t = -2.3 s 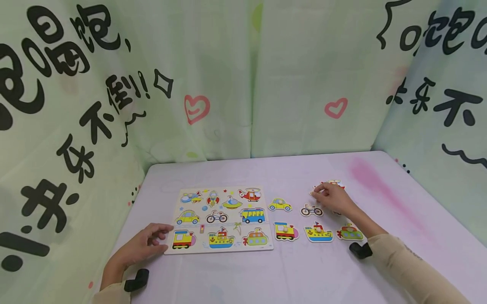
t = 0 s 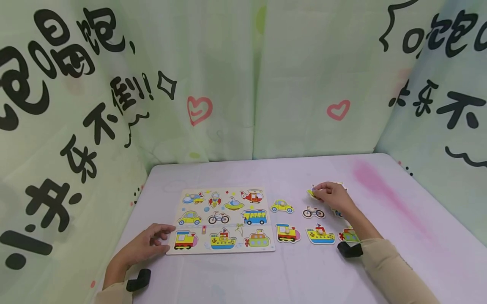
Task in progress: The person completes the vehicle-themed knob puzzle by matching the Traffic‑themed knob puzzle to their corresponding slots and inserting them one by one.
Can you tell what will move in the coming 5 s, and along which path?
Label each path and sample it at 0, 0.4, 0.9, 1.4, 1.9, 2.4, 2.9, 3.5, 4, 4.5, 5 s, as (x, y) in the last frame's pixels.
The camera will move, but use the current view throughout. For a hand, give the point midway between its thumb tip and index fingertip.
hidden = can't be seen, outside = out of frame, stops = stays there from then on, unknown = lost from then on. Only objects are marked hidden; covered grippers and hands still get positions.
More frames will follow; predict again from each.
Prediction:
yellow UFO puzzle piece: (314, 193) (306, 193) (290, 195) (272, 198) (259, 199) (251, 200) (244, 202) (234, 205) stops
right hand: (318, 190) (311, 189) (295, 191) (277, 196) (265, 196) (258, 197) (252, 200) (244, 202) (241, 202) stops

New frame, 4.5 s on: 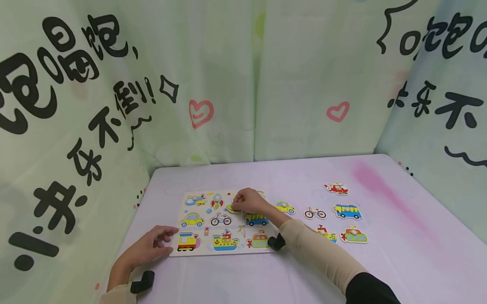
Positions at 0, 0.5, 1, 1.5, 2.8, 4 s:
right hand: (240, 204) (240, 204) (240, 204) (240, 201) (274, 191) (311, 183)

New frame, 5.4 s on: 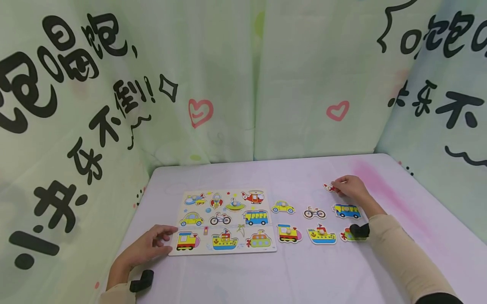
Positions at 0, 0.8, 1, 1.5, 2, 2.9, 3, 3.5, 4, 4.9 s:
red helicopter puzzle piece: (335, 187) (335, 188) (334, 187) (335, 187) (326, 187) (302, 189) (299, 189) (286, 191) (275, 193) (258, 196)
right hand: (339, 184) (340, 188) (340, 188) (339, 186) (330, 186) (306, 188) (304, 189) (291, 189) (281, 191) (267, 193)

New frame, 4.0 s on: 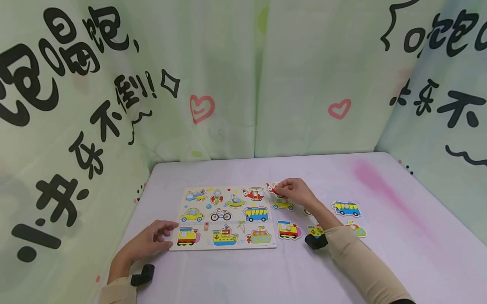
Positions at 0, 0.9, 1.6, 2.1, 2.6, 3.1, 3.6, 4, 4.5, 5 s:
red helicopter puzzle piece: (275, 190) (259, 193) (254, 195) stops
right hand: (281, 189) (267, 190) (260, 192) (259, 194) (259, 193) (259, 192) (268, 192) (276, 193) (284, 195) (286, 200)

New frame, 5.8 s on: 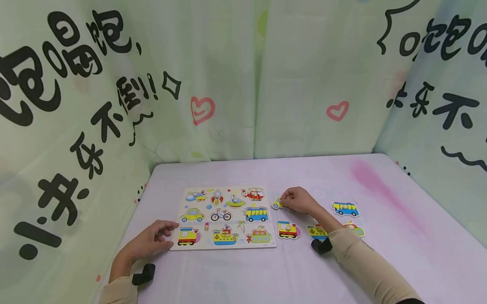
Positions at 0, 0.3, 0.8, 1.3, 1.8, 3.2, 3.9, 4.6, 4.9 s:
yellow car puzzle piece: (281, 203) (279, 202) (276, 202) (263, 204) (249, 205) (209, 212) (196, 214) (192, 215) (192, 215)
right hand: (287, 200) (286, 198) (280, 199) (269, 201) (256, 202) (217, 210) (206, 213) (199, 213) (199, 212)

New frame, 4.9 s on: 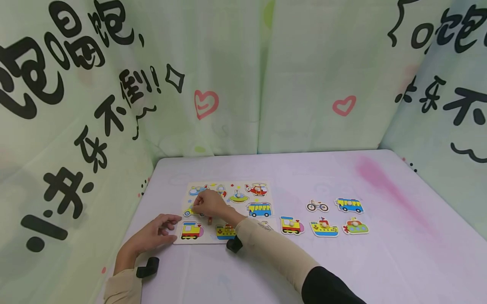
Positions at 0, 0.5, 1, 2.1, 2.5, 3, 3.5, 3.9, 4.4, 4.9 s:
right hand: (202, 207) (202, 207) (200, 206) (212, 211) (218, 213) (229, 213) (247, 208) (261, 204) (281, 201) (299, 199)

